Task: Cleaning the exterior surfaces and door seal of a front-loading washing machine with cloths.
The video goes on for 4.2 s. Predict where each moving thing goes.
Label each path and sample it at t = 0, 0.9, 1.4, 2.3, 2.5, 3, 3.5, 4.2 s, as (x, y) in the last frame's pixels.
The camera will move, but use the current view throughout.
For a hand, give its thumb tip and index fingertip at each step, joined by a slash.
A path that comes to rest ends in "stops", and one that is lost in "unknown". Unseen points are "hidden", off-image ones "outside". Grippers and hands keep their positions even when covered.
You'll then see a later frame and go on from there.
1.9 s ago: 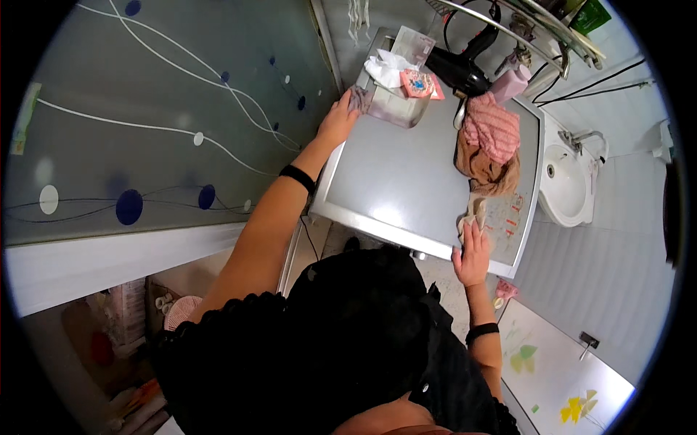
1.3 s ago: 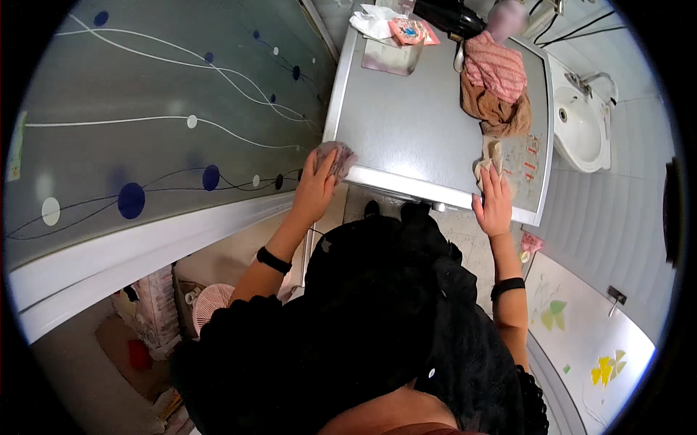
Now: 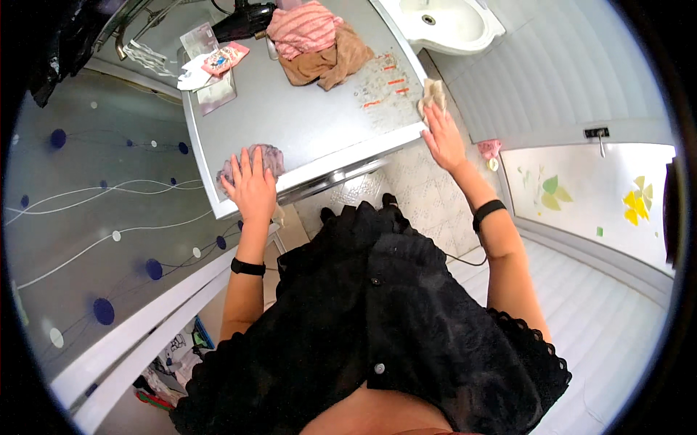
mauve cleaning cloth: (257, 164) (291, 146) (303, 139) (304, 138) (304, 138) (303, 149) (264, 174) (265, 170)
beige cleaning cloth: (432, 97) (370, 9) (375, 2) (377, 4) (380, 6) (408, 67) hidden hidden
left hand: (265, 168)/(256, 145) (292, 147)/(284, 126) (294, 145)/(286, 130) (295, 146)/(287, 130) (293, 146)/(286, 130) (298, 145)/(292, 129) (254, 169)/(249, 151) (254, 171)/(251, 152)
right hand: (426, 125)/(432, 102) (361, 25)/(360, 9) (372, 21)/(363, 14) (373, 25)/(367, 9) (374, 26)/(370, 10) (390, 83)/(404, 59) (397, 89)/(401, 69) (395, 87)/(405, 65)

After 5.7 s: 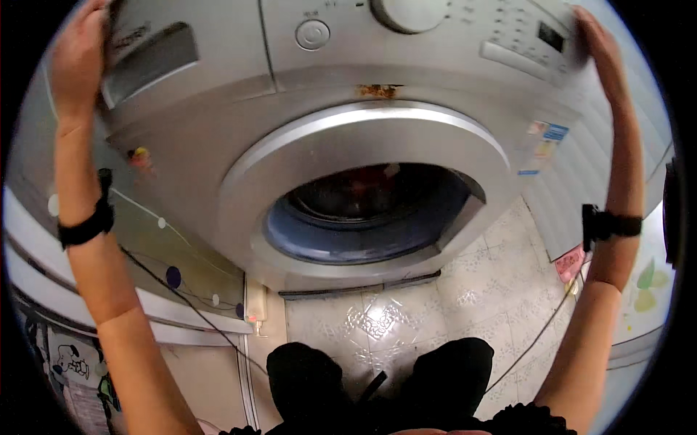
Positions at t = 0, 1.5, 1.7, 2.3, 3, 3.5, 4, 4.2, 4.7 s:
mauve cleaning cloth: hidden outside outside outside outside outside (345, 5) (265, 43) (333, 7)
beige cleaning cloth: hidden outside outside (528, 36) (592, 60) outside outside outside (604, 61)
left hand: (107, 12)/outside outside outside outside outside outside outside outside outside
right hand: (582, 24)/(574, 9) (388, 14)/outside (525, 43)/(530, 2) (501, 94)/(509, 42) (566, 57)/(581, 45) outside (553, 1)/outside (569, 7)/(546, 1) (561, 6)/(551, 11)

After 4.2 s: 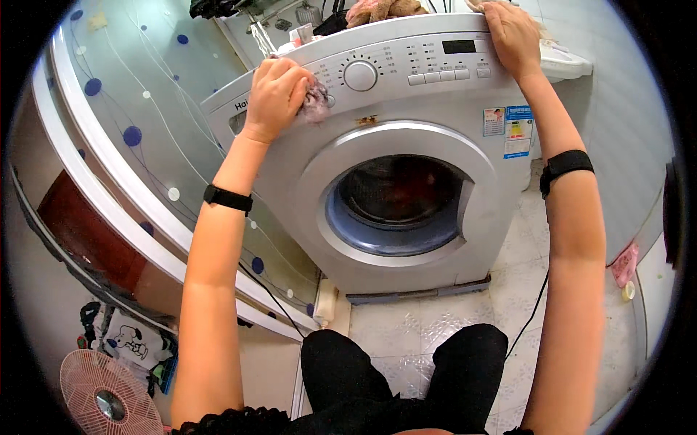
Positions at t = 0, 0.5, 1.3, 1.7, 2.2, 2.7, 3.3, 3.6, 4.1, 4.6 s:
mauve cleaning cloth: (315, 101) (346, 75) (391, 72) (379, 118) (334, 100) (393, 130) (302, 156) (311, 144) (311, 141) (302, 143)
beige cleaning cloth: (479, 4) (544, 33) stops
left hand: (303, 77)/(306, 75) (386, 36)/(398, 8) (439, 88)/(429, 44) (373, 130)/(399, 103) (317, 91)/(321, 71) (359, 119)/(364, 112) (322, 101)/(271, 52) (322, 98)/(274, 47) (321, 99)/(275, 53) (319, 100)/(277, 60)

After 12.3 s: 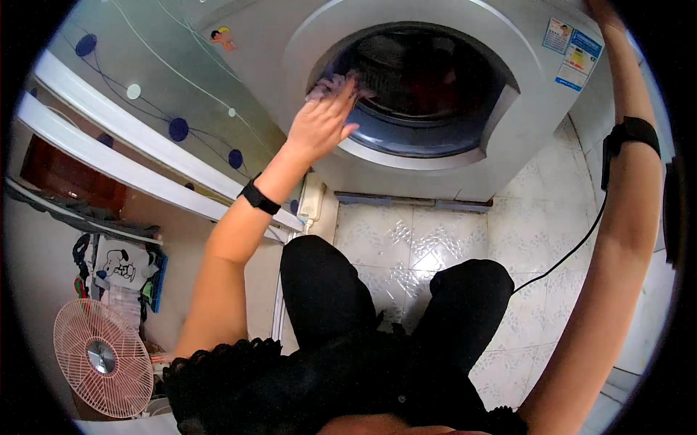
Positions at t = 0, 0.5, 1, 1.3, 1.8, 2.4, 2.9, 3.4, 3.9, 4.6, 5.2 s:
mauve cleaning cloth: (338, 88) (421, 139) (365, 103) (342, 39) (337, 41) (333, 42) (330, 45) (338, 45) (330, 44) stops
beige cleaning cloth: hidden hidden hidden hidden outside (489, 20) outside outside (579, 73) (607, 70) (565, 104)
left hand: (350, 124)/(355, 98) (416, 164)/(421, 134) (357, 99)/(349, 95) (356, 38)/(323, 4) (354, 44)/(320, 9) (350, 40)/(315, 7) (348, 41)/(314, 7) (351, 40)/(318, 8) (350, 39)/(316, 8) (346, 40)/(312, 10) (346, 39)/(310, 10)

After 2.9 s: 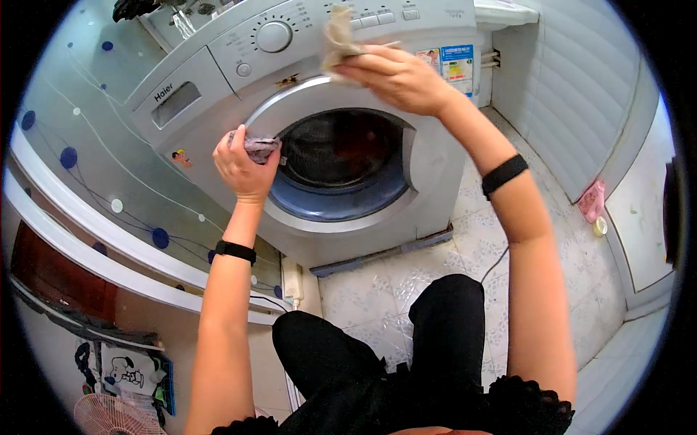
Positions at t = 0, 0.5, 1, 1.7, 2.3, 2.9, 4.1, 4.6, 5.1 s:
beige cleaning cloth: (343, 46) (387, 48) (461, 80) (488, 58) (466, 112) (464, 100) (461, 165) (354, 215) (337, 214)
right hand: (375, 74)/(345, 63) (361, 68)/(356, 55) (431, 90)/(426, 81) (471, 72)/(478, 52) (446, 132)/(446, 119) (442, 104)/(446, 103) (440, 175)/(444, 170) (380, 231)/(368, 223) (356, 228)/(349, 225)

